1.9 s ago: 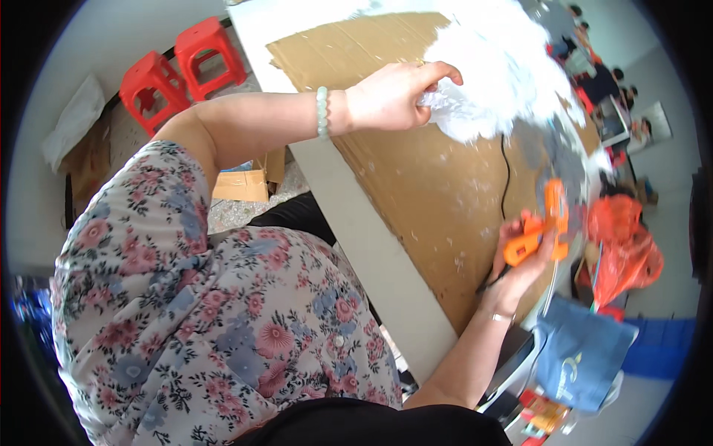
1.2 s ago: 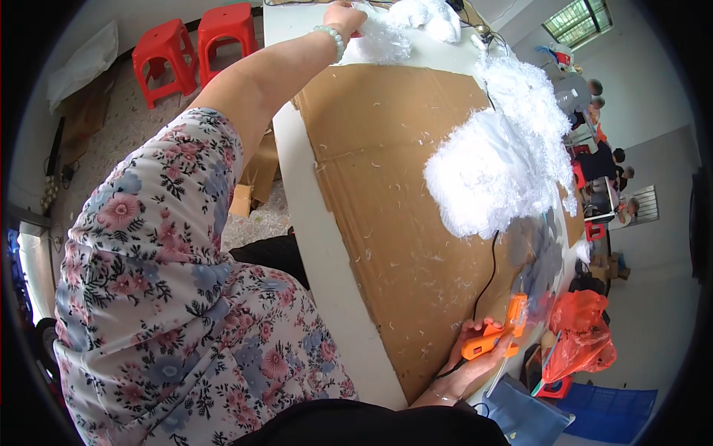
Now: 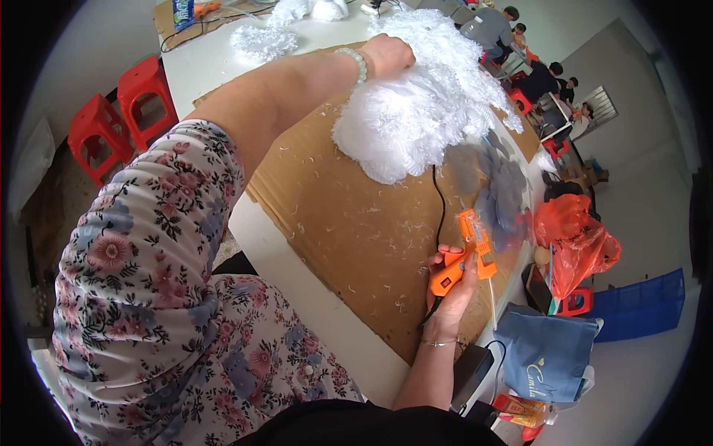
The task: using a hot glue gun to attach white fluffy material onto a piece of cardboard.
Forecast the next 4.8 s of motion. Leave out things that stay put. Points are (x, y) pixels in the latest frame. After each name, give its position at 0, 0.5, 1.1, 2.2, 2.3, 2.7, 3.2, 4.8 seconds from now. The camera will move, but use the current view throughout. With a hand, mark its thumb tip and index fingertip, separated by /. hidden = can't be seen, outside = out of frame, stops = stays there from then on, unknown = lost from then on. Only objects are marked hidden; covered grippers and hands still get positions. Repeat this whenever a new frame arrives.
orange hot glue gun: (469, 250) (469, 250) (482, 257) (464, 234) (464, 234) (484, 240) (467, 234) (503, 281)
white fluffy fabric piece with ribbed backing: (405, 85) (406, 83) (452, 114) (388, 236) (391, 232) (406, 229) (406, 228) (378, 211)
left hand: (403, 63)/(411, 60) (400, 64)/(411, 63) (473, 75)/(475, 77) (374, 205)/(375, 196) (375, 204)/(377, 196) (392, 202)/(406, 192) (378, 249)/(385, 242) (478, 163)/(495, 165)
right hand: (477, 253)/(456, 249) (472, 251)/(451, 247) (484, 255)/(470, 246) (474, 236)/(453, 234) (472, 235)/(450, 233) (491, 239)/(471, 232) (471, 232)/(452, 228) (506, 277)/(494, 269)

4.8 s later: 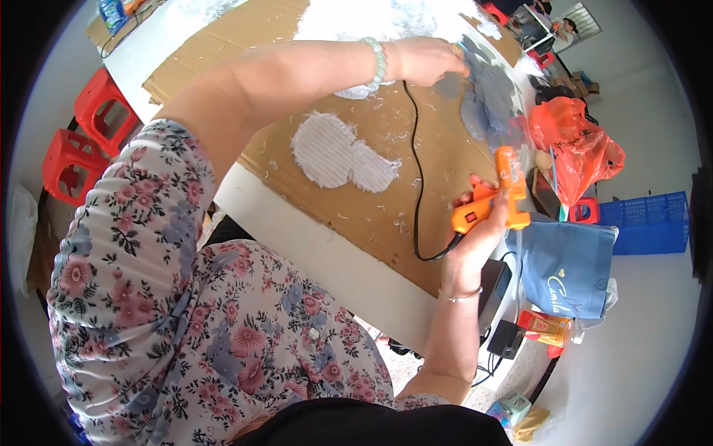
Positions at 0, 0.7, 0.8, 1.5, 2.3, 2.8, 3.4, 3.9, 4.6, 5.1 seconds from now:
orange hot glue gun: (504, 195) (487, 196) (488, 196) (475, 192) (474, 194) (477, 197) (480, 195) (445, 148) (427, 149) (424, 152)
clear plastic cutout: hidden hidden hidden (442, 67) (394, 55) (345, 123) (355, 141) (353, 141) (349, 145) (342, 141)
left hand: (445, 75)/(465, 74) (434, 89)/(450, 67) (434, 89)/(449, 65) (424, 86)/(426, 60) (400, 39)/(408, 41) (346, 102)/(354, 106) (342, 109)/(348, 109) (340, 114)/(347, 109) (331, 122)/(335, 117) (314, 194)/(327, 168)
right hand: (506, 190)/(491, 183) (492, 197)/(469, 190) (491, 196)/(468, 189) (478, 189)/(457, 182) (477, 192)/(465, 180) (480, 193)/(464, 185) (480, 192)/(467, 182) (448, 152)/(420, 151) (432, 152)/(405, 155) (429, 154)/(402, 156)

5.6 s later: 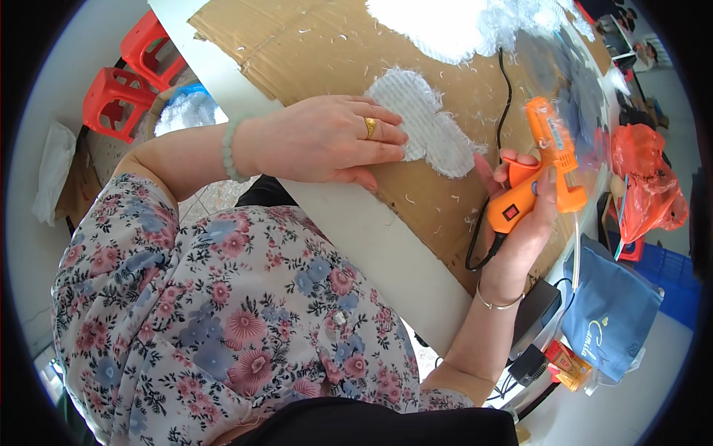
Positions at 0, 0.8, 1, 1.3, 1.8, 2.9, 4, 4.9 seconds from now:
orange hot glue gun: (547, 159) (542, 160) (536, 160) (539, 209) (500, 189) (512, 184) (548, 240) (543, 234)
white fluffy fabric piece with ribbed backing: (421, 124) (421, 119) (420, 118) (421, 146) (414, 149) (428, 141) (441, 155) (447, 149)
left hand: (367, 181)/(398, 150) (367, 184)/(401, 155) (377, 187)/(407, 157) (380, 218)/(393, 181) (381, 238)/(396, 203) (403, 226)/(408, 190) (392, 227)/(411, 192) (392, 222)/(419, 191)
right hand: (555, 169)/(523, 155) (542, 170)/(518, 154) (542, 170)/(509, 158) (537, 238)/(519, 209) (488, 214)/(483, 196) (503, 207)/(498, 206) (532, 261)/(533, 262) (531, 258)/(530, 258)

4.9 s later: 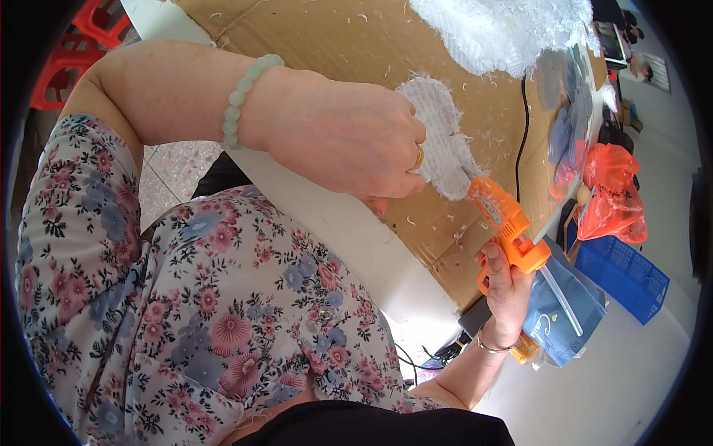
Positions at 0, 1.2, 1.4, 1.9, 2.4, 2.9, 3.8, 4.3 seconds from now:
orange hot glue gun: (505, 225) (506, 221) (516, 233) (506, 225) (514, 220) (522, 197) (503, 182) (505, 184)
white fluffy fabric piece with ribbed backing: (440, 137) (438, 141) (440, 140) (438, 141) (441, 140) (437, 131) (419, 132) (427, 142)
left hand: (361, 196)/(393, 168) (368, 203)/(391, 170) (365, 201)/(388, 169) (361, 199)/(390, 169) (365, 199)/(397, 171) (366, 182)/(402, 159) (423, 100)/(429, 101) (432, 120)/(442, 112)
right hand: (491, 246)/(488, 245) (490, 247)/(494, 242) (500, 257)/(501, 247) (491, 246)/(492, 243) (498, 243)/(497, 237) (528, 215)/(499, 187) (506, 189)/(485, 165) (510, 190)/(483, 170)

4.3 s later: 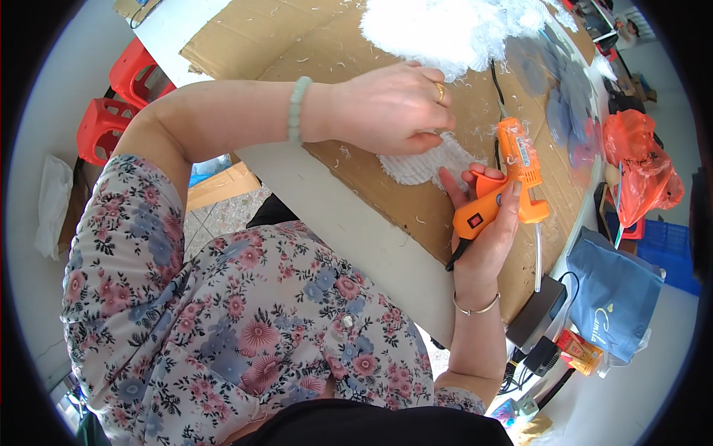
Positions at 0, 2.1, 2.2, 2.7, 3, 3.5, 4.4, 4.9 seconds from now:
orange hot glue gun: (514, 180) (540, 164) (542, 164) (578, 215) (526, 238) (478, 164) (474, 146) (470, 158)
white fluffy fabric piece with ribbed backing: (429, 158) (427, 137) (424, 135) (438, 146) (440, 138) (424, 132) (415, 130) (412, 126)
left hand: (429, 137)/(436, 127) (380, 135)/(382, 127) (381, 133)/(383, 126) (396, 150)/(401, 128) (400, 203)/(412, 178) (373, 191)/(396, 160) (381, 182)/(376, 156) (368, 173)/(371, 144)
right hand: (520, 183)/(489, 171) (542, 165)/(518, 152) (545, 170)/(519, 156) (573, 226)/(553, 208) (514, 260)/(509, 238) (469, 181)/(464, 177) (463, 162)/(466, 166) (461, 179)/(464, 180)

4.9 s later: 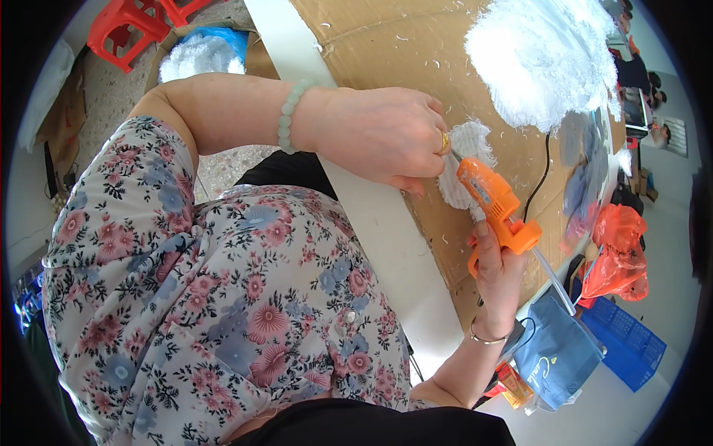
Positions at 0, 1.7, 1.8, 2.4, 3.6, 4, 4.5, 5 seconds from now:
orange hot glue gun: (496, 209) (532, 233) (532, 234) (528, 231) (527, 226) (528, 230) (525, 238) (517, 197)
white fluffy fabric piece with ribbed backing: (463, 163) (466, 168) (466, 169) (465, 170) (462, 168) (465, 170) (474, 178) (463, 159)
left hand: (404, 186)/(419, 162) (460, 120)/(464, 119) (461, 123)/(464, 122) (436, 117)/(441, 115) (456, 124)/(466, 125) (447, 120)/(457, 130) (421, 150)/(449, 152) (404, 201)/(430, 175)
right hand: (482, 224)/(481, 223) (539, 246)/(508, 234) (538, 246)/(508, 234) (538, 242)/(509, 233) (535, 238)/(506, 227) (532, 245)/(502, 229) (524, 256)/(502, 235) (511, 212)/(486, 192)

